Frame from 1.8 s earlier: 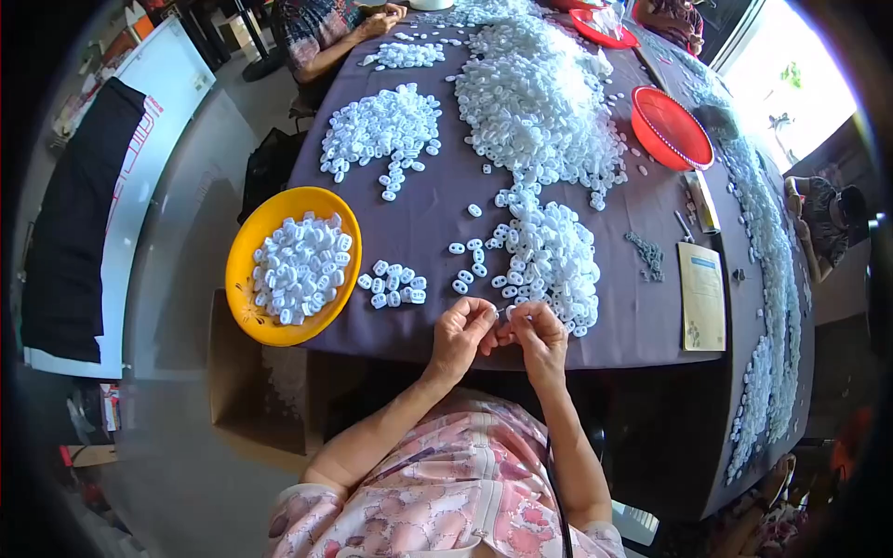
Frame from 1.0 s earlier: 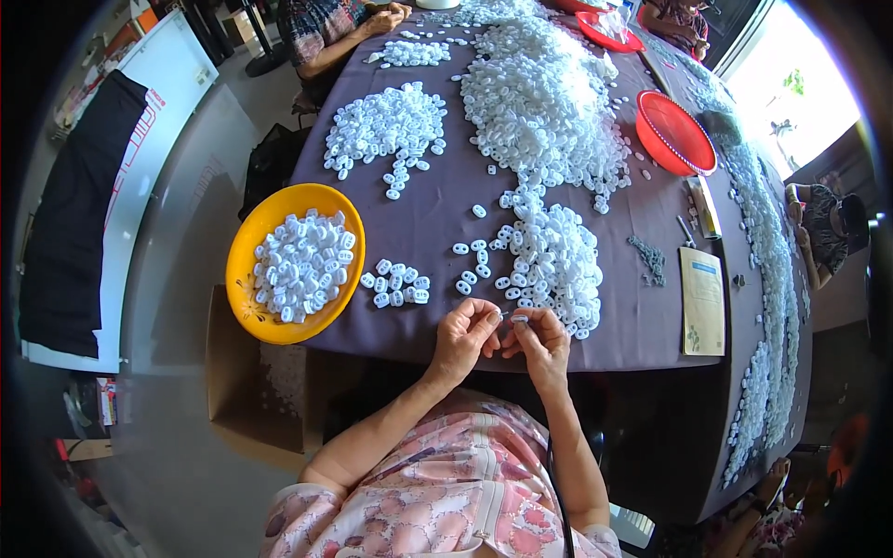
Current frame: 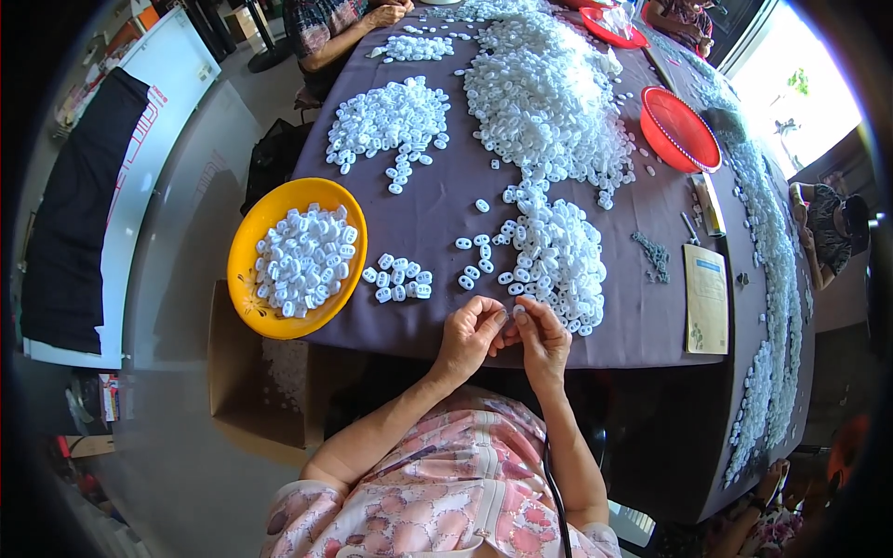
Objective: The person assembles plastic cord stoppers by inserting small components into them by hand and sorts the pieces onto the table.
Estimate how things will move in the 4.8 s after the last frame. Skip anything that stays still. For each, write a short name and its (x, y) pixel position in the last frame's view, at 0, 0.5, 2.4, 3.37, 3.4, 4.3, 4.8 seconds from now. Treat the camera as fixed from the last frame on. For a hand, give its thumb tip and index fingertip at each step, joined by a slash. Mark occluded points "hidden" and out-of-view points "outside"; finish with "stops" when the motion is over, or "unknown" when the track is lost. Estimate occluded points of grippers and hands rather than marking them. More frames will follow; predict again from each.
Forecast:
right hand: (520, 313)/(516, 303) (510, 311)/(511, 294) (509, 326)/(510, 300) (500, 330)/(502, 309) stops

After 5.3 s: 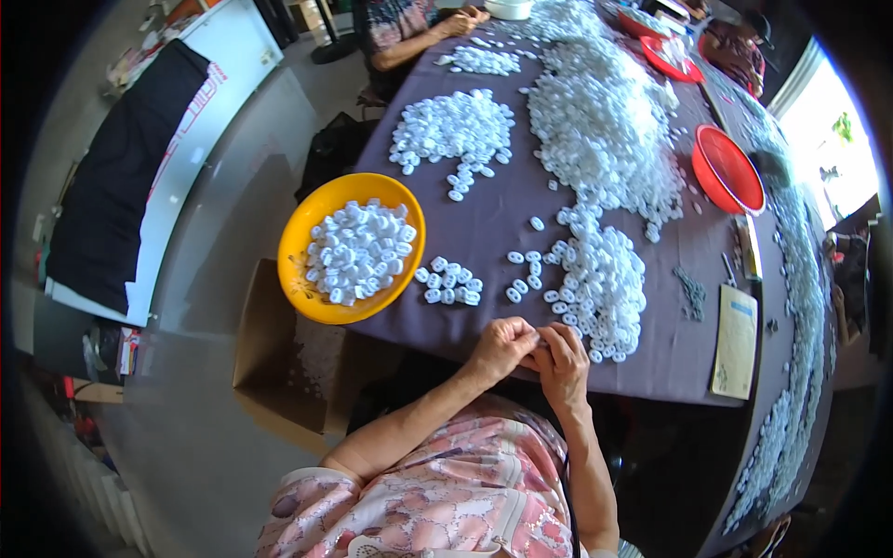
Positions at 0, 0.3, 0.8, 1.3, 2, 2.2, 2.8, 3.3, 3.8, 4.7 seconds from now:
white plastic cord stopper: (540, 342) (543, 343) (537, 335) (474, 309) (469, 305) (468, 304) stops
small white stopper plunger: hidden hidden hidden hidden hidden hidden hidden (551, 331) (548, 350) (545, 344)
small metal spring: hidden hidden hidden hidden (694, 315) (680, 328) (674, 323) (565, 333) (553, 348) (549, 343)
left hand: (536, 332)/(536, 341) (539, 336)/(541, 343) (531, 329)/(534, 337) (465, 302)/(467, 310) (473, 280)/(463, 287) (528, 274)/(527, 270) (549, 263)/(549, 258) (548, 330)/(548, 327) (546, 348)/(547, 341) (545, 341)/(543, 344)
right hand: (537, 347)/(543, 331) (541, 346)/(542, 333) (535, 345)/(540, 330) (681, 322)/(683, 320) (688, 322)/(688, 322) (675, 330)/(675, 331) (677, 330)/(677, 325) (568, 339)/(568, 336) (558, 343)/(554, 342) (553, 344)/(557, 331)

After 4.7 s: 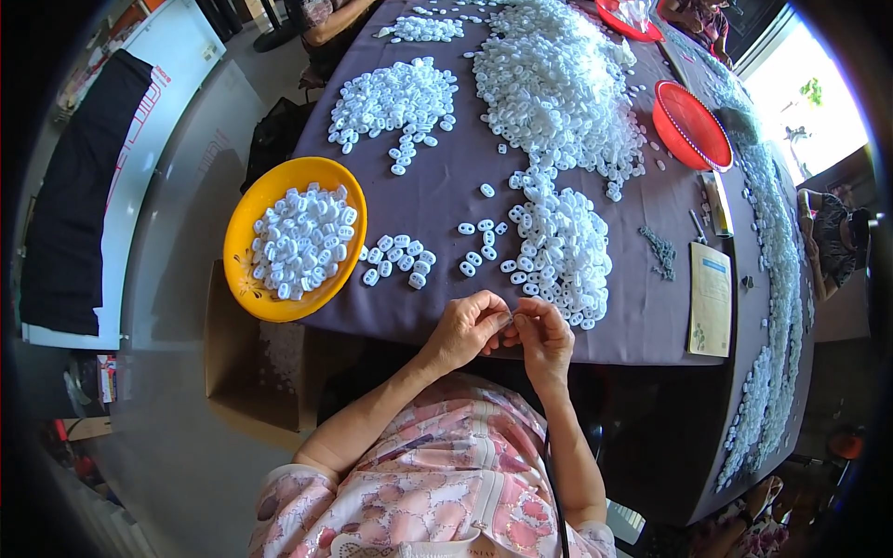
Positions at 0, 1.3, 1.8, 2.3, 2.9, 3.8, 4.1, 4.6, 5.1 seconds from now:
white two-hole cord stopper shell: (466, 268) (466, 268) (466, 268) (466, 268) (467, 269) (504, 292) (507, 294) (523, 299) (521, 300)
small white stopper plunger: (508, 318) (516, 321) (512, 316) (513, 323) (489, 317) (498, 295) (500, 296) (506, 305) (508, 312)
left hand: (507, 315)/(506, 319) (515, 316)/(514, 323) (510, 307)/(512, 315) (513, 313)/(514, 317) (484, 310)/(487, 312) (496, 288)/(499, 293) (499, 290)/(501, 293) (505, 300)/(504, 302) (506, 304)/(505, 306)
right hand: (517, 317)/(519, 304) (524, 318)/(525, 311) (525, 315)/(525, 303) (522, 316)/(529, 305) (481, 282)/(480, 267) (514, 298)/(510, 294) (514, 297)/(513, 290) (525, 300)/(523, 290) (526, 299)/(520, 288)

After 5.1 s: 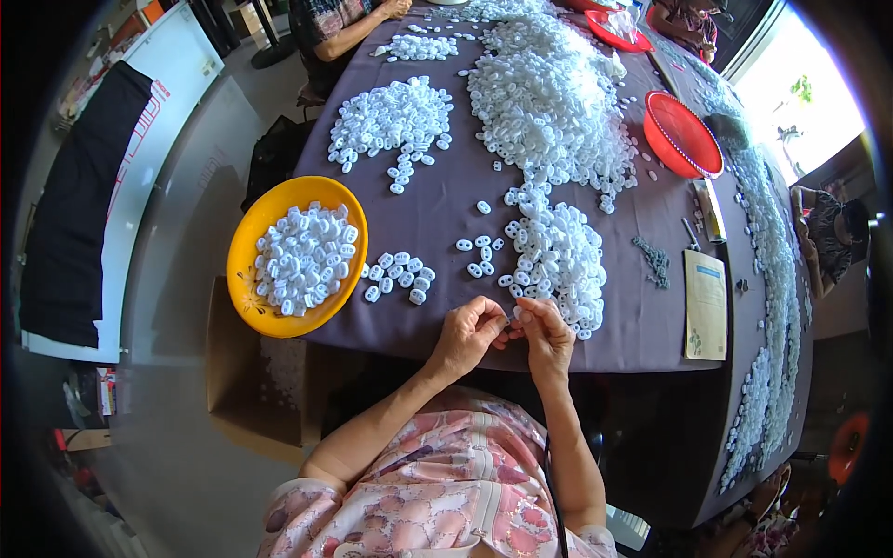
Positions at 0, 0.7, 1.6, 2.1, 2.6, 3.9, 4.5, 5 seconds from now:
white two-hole cord stopper shell: (519, 312) (508, 315) (508, 314) (503, 313) stops
right hand: (523, 312)/(518, 301) (515, 317)/(512, 306) (501, 329)/(506, 299) (497, 324)/(503, 299) stops

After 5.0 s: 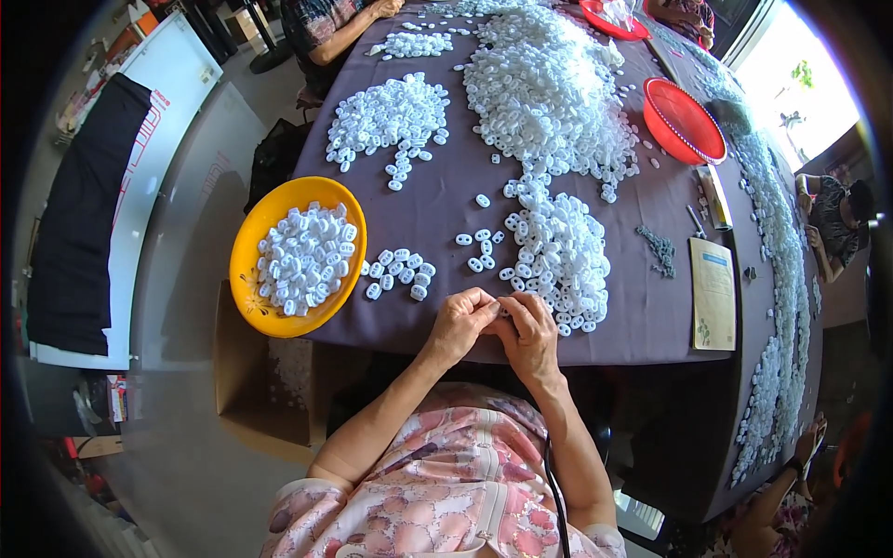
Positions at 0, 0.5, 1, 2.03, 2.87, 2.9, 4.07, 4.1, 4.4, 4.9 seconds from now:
right hand: (496, 321)/(503, 300) (497, 321)/(503, 303) (498, 324)/(502, 305) (506, 309)/(505, 298) (509, 304)/(503, 299) (509, 304)/(503, 299) (508, 309)/(503, 300) (508, 309)/(503, 300) (509, 310)/(502, 300) (500, 323)/(501, 298)

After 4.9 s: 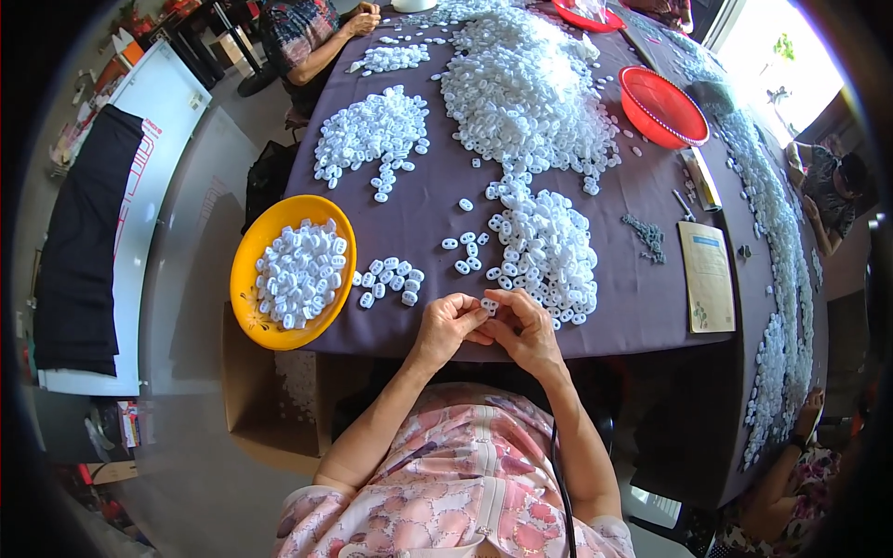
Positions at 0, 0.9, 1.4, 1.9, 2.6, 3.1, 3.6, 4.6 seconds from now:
white two-hole cord stopper shell: (488, 304) (491, 312) (485, 310) (462, 308) (462, 302) (466, 298) (469, 308) (465, 312)
left hand: (485, 307)/(489, 308) (484, 301)/(490, 311) (476, 301)/(484, 309) (450, 299)/(458, 306) stops
right hand: (492, 321)/(490, 298) (485, 320)/(485, 298) (478, 320)/(484, 295) (459, 319)/(460, 294) (463, 314)/(466, 287) (465, 309)/(473, 290) (459, 320)/(461, 295) (462, 319)/(460, 296)

